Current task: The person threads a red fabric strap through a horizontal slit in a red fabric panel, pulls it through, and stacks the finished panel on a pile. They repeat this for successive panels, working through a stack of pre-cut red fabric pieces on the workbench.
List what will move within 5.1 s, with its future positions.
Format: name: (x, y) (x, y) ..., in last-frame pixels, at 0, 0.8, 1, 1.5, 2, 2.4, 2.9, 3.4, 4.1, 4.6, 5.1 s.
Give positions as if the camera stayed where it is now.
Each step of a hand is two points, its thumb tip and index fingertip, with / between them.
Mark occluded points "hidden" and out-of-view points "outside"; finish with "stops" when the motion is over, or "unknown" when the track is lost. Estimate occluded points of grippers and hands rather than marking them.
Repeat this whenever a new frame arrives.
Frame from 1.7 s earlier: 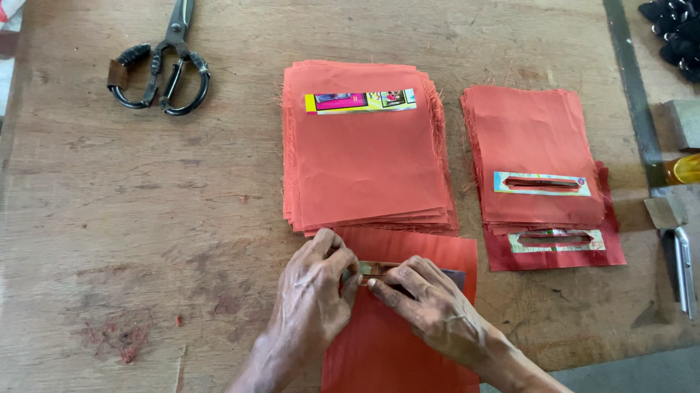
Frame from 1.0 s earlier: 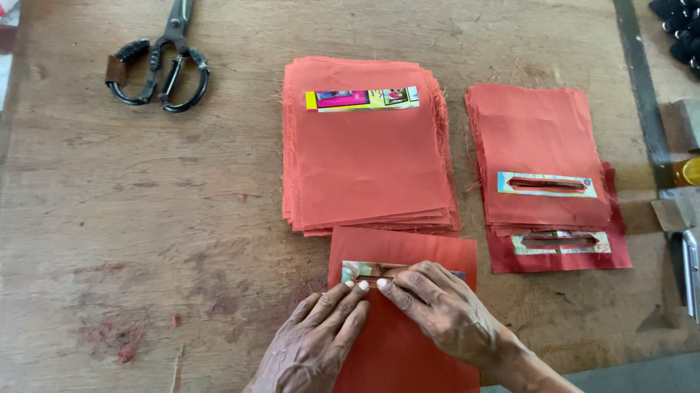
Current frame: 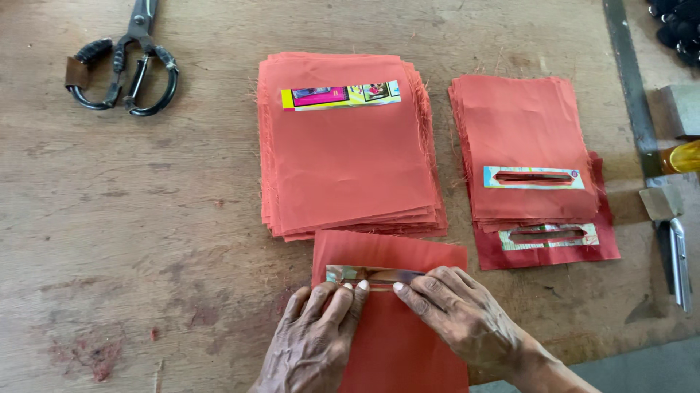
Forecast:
left hand: (347, 328)/(357, 279) (344, 335)/(354, 279) (350, 334)/(371, 290) (382, 345)/(402, 292) (395, 334)/(404, 287) (390, 337)/(402, 292) (412, 344)/(416, 291) (391, 317)/(392, 286) (369, 288)/(363, 267) (337, 301)/(321, 265) (329, 290)/(315, 263)
right hand: (428, 315)/(404, 285) (442, 318)/(420, 285) (442, 317)/(419, 286) (440, 323)/(423, 288) (442, 319)/(420, 286) (445, 324)/(425, 288) (445, 304)/(449, 293) (429, 286)/(442, 281) (421, 287)/(443, 281) (400, 285)/(415, 278) (412, 282)/(423, 274)

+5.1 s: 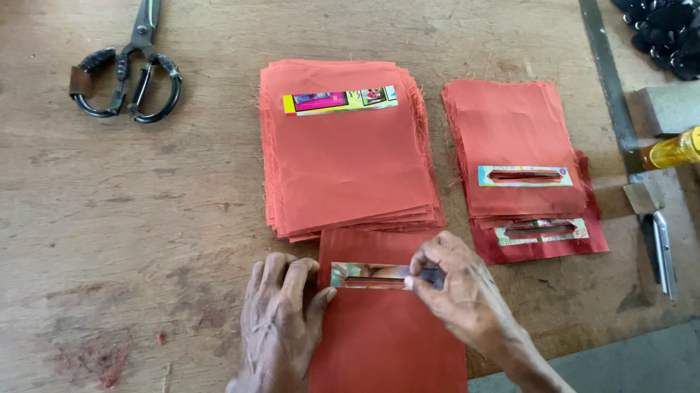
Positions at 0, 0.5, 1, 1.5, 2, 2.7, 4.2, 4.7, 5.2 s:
red fabric panel with slit: (388, 317) (389, 314) (388, 314) (384, 309) (360, 258) (396, 243) (398, 246) stops
left hand: (330, 292)/(315, 266) (335, 282)/(339, 268) (326, 283)/(316, 236) (323, 295)/(294, 255) (265, 256)/(251, 196) (348, 222)/(351, 209) (342, 307)/(354, 290) stops
right hand: (410, 282)/(421, 273) (385, 256)/(381, 216) (355, 257)/(348, 246) (329, 261)/(314, 236) (501, 213)/(498, 177) (461, 295)/(471, 270) (403, 315)/(374, 282) (401, 322)/(377, 284) (401, 322)/(377, 284)

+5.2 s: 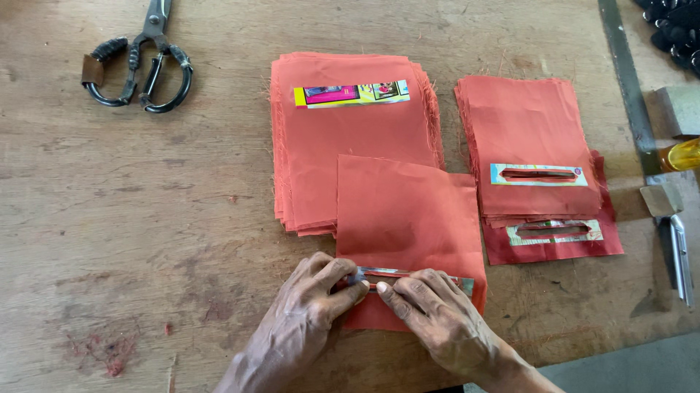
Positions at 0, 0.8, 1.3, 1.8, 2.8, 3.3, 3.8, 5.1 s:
red fabric panel with slit: (410, 245) (408, 245) (407, 249) (405, 251) (401, 254) stops
left hand: (349, 308)/(366, 283) (355, 327)/(372, 289) (351, 339)/(368, 300) (358, 336)/(383, 289) (403, 354)/(406, 302) (401, 350)/(407, 302) (406, 351)/(414, 301) (427, 349)/(434, 294)
right hand: (409, 320)/(385, 281) (407, 319)/(386, 281) (418, 328)/(395, 285) (436, 331)/(410, 289) (454, 342)/(435, 297) (450, 348)/(433, 299) (456, 342)/(438, 298) (454, 294)/(468, 290)

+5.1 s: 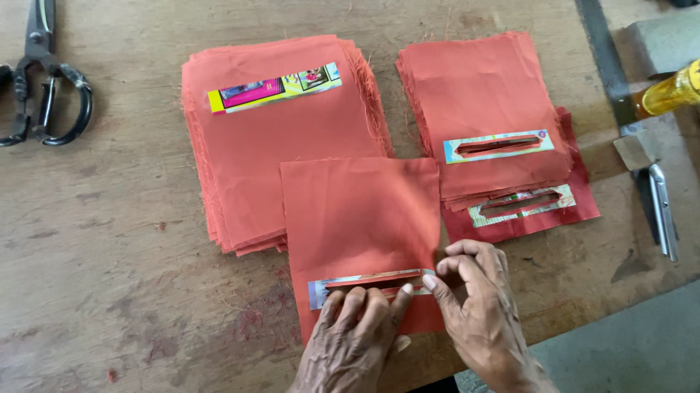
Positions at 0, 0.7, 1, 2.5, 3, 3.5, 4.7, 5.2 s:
red fabric panel with slit: (365, 247) (354, 256) (359, 246) (409, 251) (393, 251) (380, 253) (339, 246) (312, 240)
left hand: (408, 338)/(408, 282) (395, 344)/(396, 311) (390, 310)/(367, 257) (322, 274)/(321, 264) (319, 278)/(325, 261) (310, 281)/(299, 274) (257, 330)/(306, 254) (341, 285)/(317, 243)
right hand: (429, 279)/(443, 272) (431, 301)/(428, 259) (422, 311)/(424, 263) (471, 291)/(518, 220) (493, 272)/(471, 236) (460, 288)/(459, 248) (414, 275)/(420, 230) (385, 275)/(391, 233)

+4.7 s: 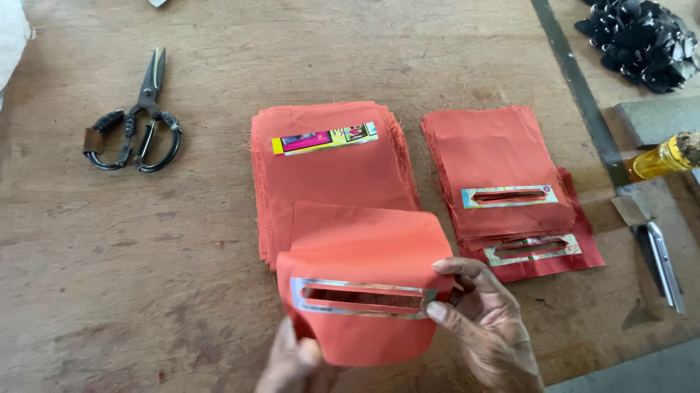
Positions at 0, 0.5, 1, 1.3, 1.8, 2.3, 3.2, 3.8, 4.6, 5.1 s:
red fabric panel with slit: (365, 278) (339, 273) (326, 283) (324, 288) (322, 284) (324, 283) (324, 275) (323, 278) (332, 271) (384, 279)
left hand: (294, 346)/(332, 285) (363, 318)/(340, 278) (355, 303)/(348, 273) (352, 308)/(330, 278) (340, 298)/(329, 274) (344, 300)/(323, 268) (339, 299)/(324, 268) (361, 302)/(342, 271) (360, 303)/(347, 283) (351, 310)/(352, 303)
right hand: (432, 310)/(438, 269) (405, 309)/(412, 271) (388, 307)/(417, 275) (394, 298)/(416, 275) (395, 297)/(408, 256) (382, 304)/(400, 256) (393, 306)/(388, 262) (394, 301)/(386, 272) (389, 305)/(392, 274) (440, 306)/(440, 278)

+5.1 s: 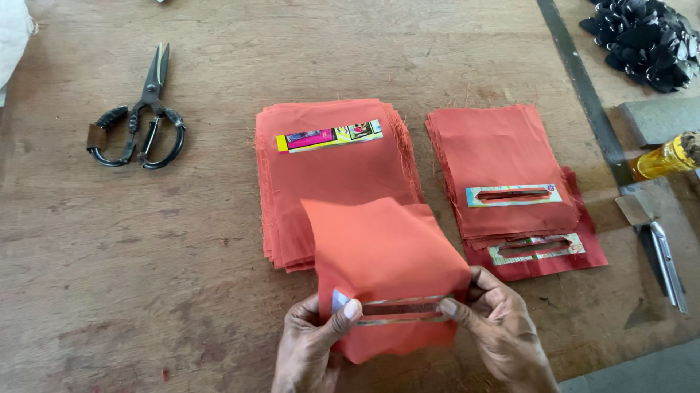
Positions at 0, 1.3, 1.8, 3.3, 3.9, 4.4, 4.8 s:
red fabric panel with slit: (387, 277) (394, 283) (433, 289) (492, 180) (498, 176) stops
left hand: (354, 307)/(355, 301) (338, 309)/(339, 286) (378, 301)/(373, 239) (451, 227)/(431, 162) (384, 243)/(374, 230) (388, 235)/(384, 225) (380, 220)/(379, 217)
right hand: (443, 304)/(443, 276) (463, 318)/(461, 287) (505, 307)/(496, 263) (531, 231)/(526, 216) (461, 263)/(456, 247) (436, 252)/(431, 229) (431, 248)/(427, 212)

